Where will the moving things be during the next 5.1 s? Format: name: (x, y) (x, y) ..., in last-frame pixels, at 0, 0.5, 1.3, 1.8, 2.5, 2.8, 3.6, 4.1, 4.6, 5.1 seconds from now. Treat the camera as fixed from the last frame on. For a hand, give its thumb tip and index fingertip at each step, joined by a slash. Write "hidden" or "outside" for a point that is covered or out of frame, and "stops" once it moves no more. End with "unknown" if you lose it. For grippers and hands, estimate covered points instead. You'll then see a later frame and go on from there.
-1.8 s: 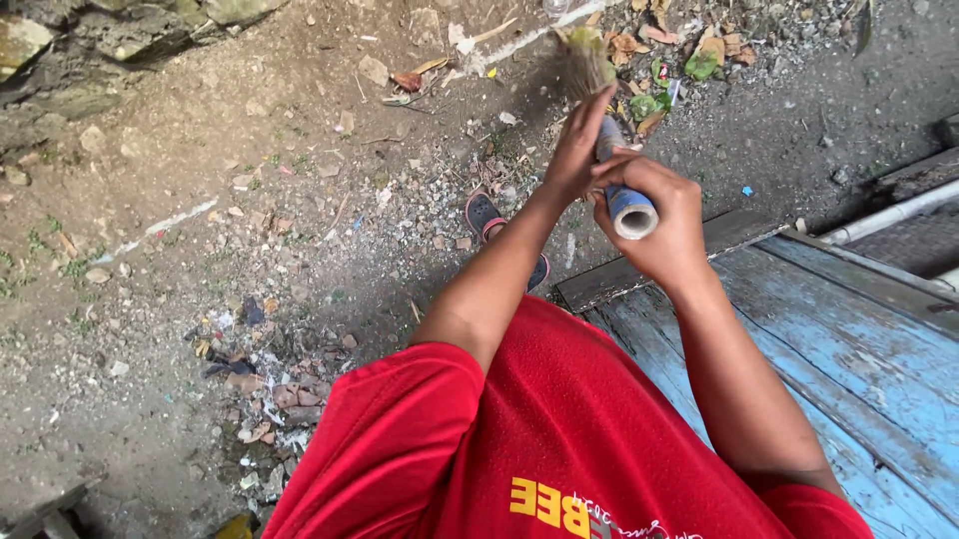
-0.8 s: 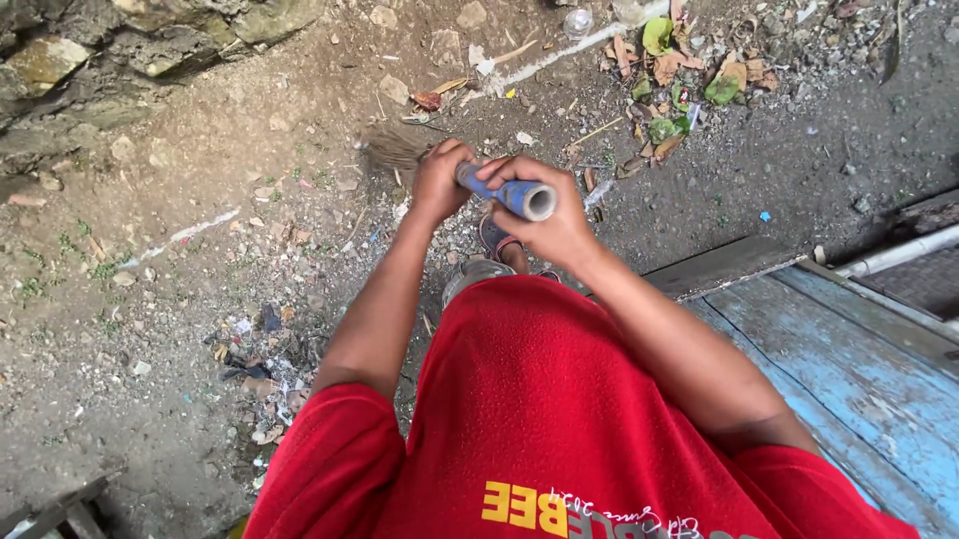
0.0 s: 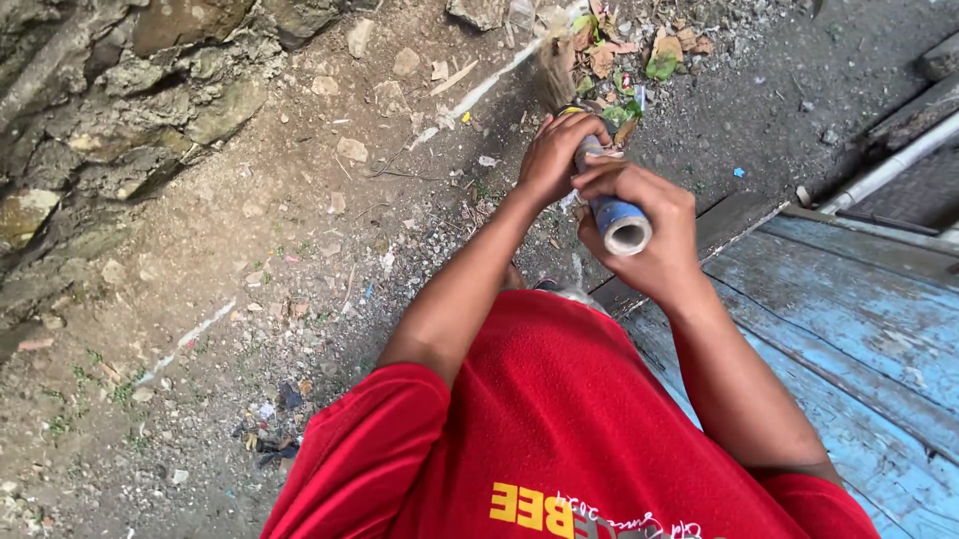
broom with blue handle: (592, 156) (513, 193) (732, 98) (807, 140) outside outside outside outside (932, 108) (903, 89)
left hand: (599, 159)/(599, 139) (508, 197)/(507, 178) (704, 107)/(703, 86) (755, 165)/(750, 141) (899, 92)/(912, 75) (911, 123)/(932, 89) (919, 131)/(934, 98) outside (846, 135)/(854, 107) (841, 112)/(847, 85)
right hand: (584, 216)/(589, 196) (534, 230)/(535, 203) (779, 129)/(795, 111) (916, 125)/(919, 106) outside outside outside outside outside outside

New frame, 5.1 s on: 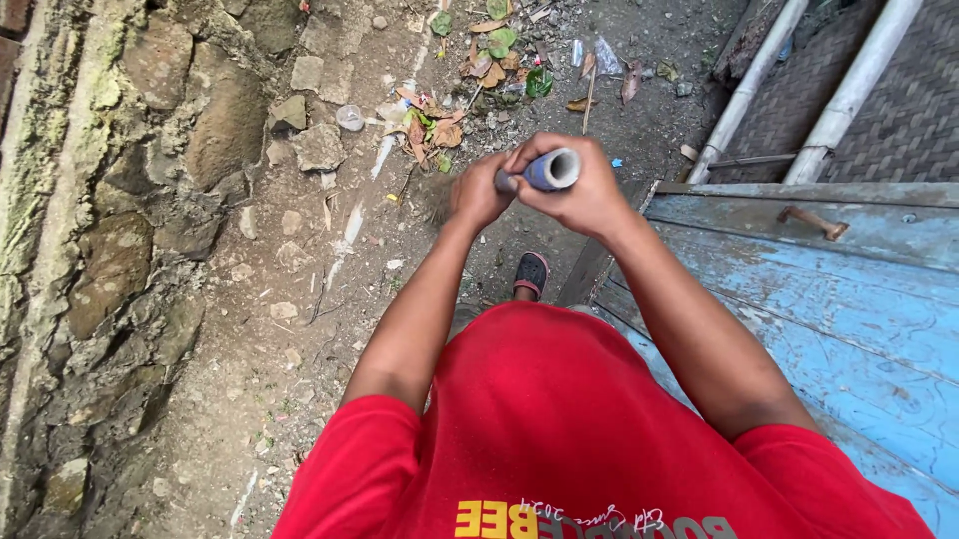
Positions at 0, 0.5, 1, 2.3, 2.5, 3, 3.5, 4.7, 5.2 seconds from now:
broom with blue handle: (506, 180) (573, 133) (477, 190) (488, 24) (458, 7) (345, 59) (376, 67) (401, 15) outside
left hand: (518, 183)/(511, 160) (580, 133)/(579, 113) (489, 190)/(480, 171) (516, 38)/(512, 15) (495, 32)/(477, 3) (372, 83)/(364, 63) (410, 81)/(399, 65) (430, 56)/(401, 33) outside
right hand: (515, 187)/(519, 174) (566, 180)/(577, 170) (487, 219)/(492, 206) (451, 57)/(454, 31) (434, 4)/outside (343, 48)/(341, 23) (355, 74)/(354, 53) outside outside

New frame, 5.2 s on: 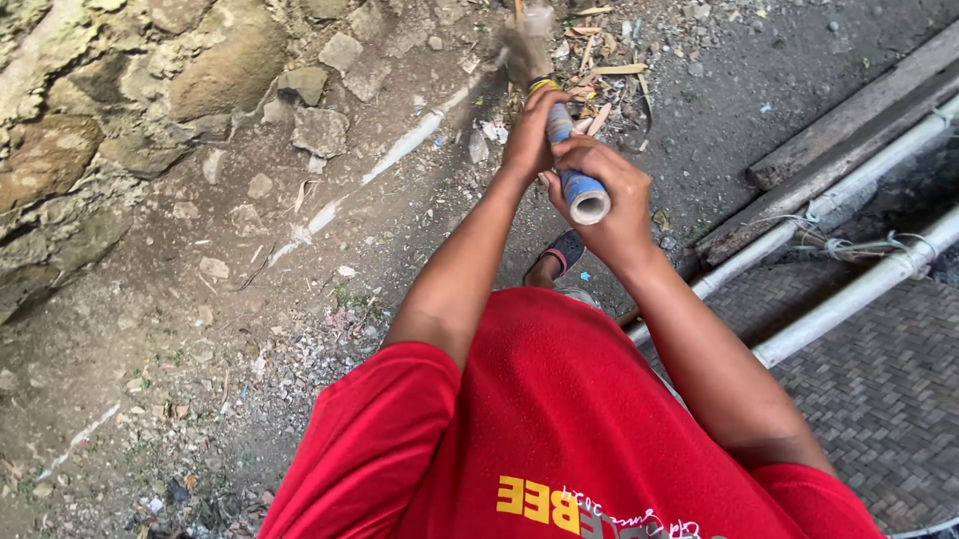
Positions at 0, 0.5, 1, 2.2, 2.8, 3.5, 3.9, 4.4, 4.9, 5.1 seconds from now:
broom with blue handle: (559, 126) (608, 133) (496, 193) (680, 121) (599, 143) (762, 90) (681, 136) (694, 142) (838, 81) (851, 82)
left hand: (565, 132)/(565, 97) (593, 144)/(604, 109) (503, 207)/(478, 167) (643, 142)/(657, 109) (579, 168)/(577, 135) (708, 110)/(735, 80) (644, 160)/(650, 131) (663, 165)/(661, 135) (781, 92)/(809, 70) (791, 103)/(822, 71)
right hand: (546, 179)/(562, 167) (635, 158)/(666, 131) (520, 210)/(527, 192) (736, 141)/(758, 124) (635, 159)/(651, 136) (792, 117)/(833, 90) (746, 139)/(765, 116) (746, 147)/(764, 124) (851, 108)/(904, 87) (891, 98)/(944, 81)

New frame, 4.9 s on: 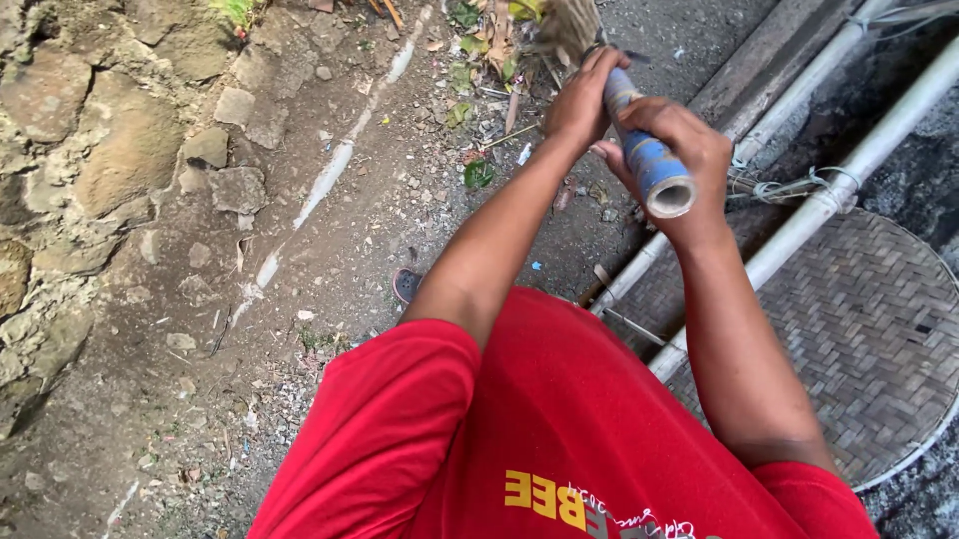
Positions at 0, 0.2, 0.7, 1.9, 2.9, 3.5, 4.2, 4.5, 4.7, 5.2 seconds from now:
broom with blue handle: (620, 93) (626, 95) (478, 182) (526, 103) (581, 73) outside outside outside outside outside
left hand: (604, 91)/(620, 66) (611, 105)/(626, 69) (475, 197)/(476, 166) (519, 118)/(522, 82) (574, 100)/(572, 61) outside (535, 18)/outside outside outside outside
right hand: (595, 149)/(630, 123) (623, 135)/(660, 113) (492, 200)/(500, 175) (532, 138)/(555, 107) (602, 66)/(625, 46) outside outside outside outside outside

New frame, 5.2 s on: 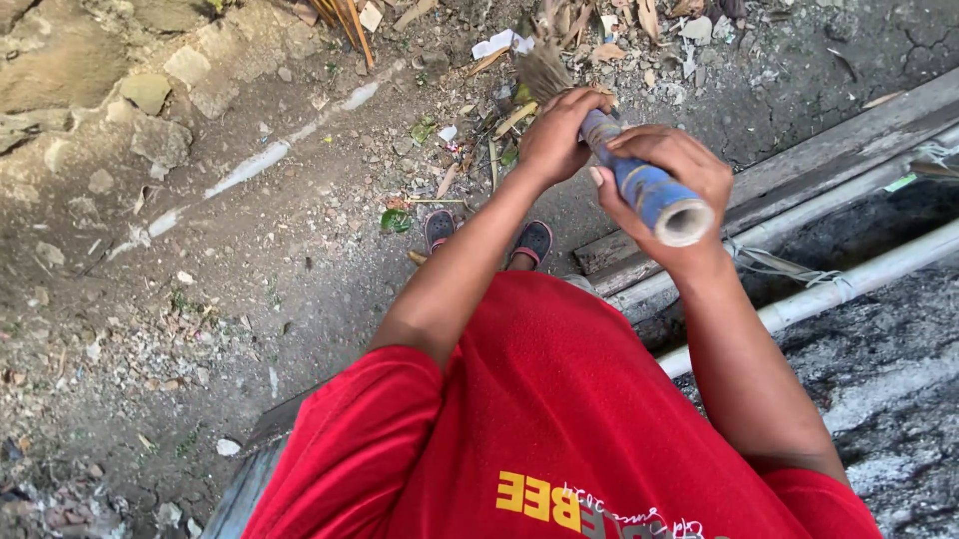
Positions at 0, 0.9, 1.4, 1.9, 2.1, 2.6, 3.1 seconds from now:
broom with blue handle: (599, 130) (539, 189) (589, 175) (394, 259) (353, 291) (464, 277) (461, 252)
left hand: (591, 141)/(605, 110) (550, 181)/(550, 163) (606, 167)/(602, 142) (419, 255)/(409, 225) (383, 285)/(371, 261) (507, 250)/(508, 223) (489, 239)/(481, 200)
right hand: (598, 174)/(621, 153) (527, 228)/(538, 208) (576, 216)/(598, 205) (387, 298)/(392, 281) (342, 328)/(342, 310) (404, 327)/(420, 313) (434, 300)/(455, 295)

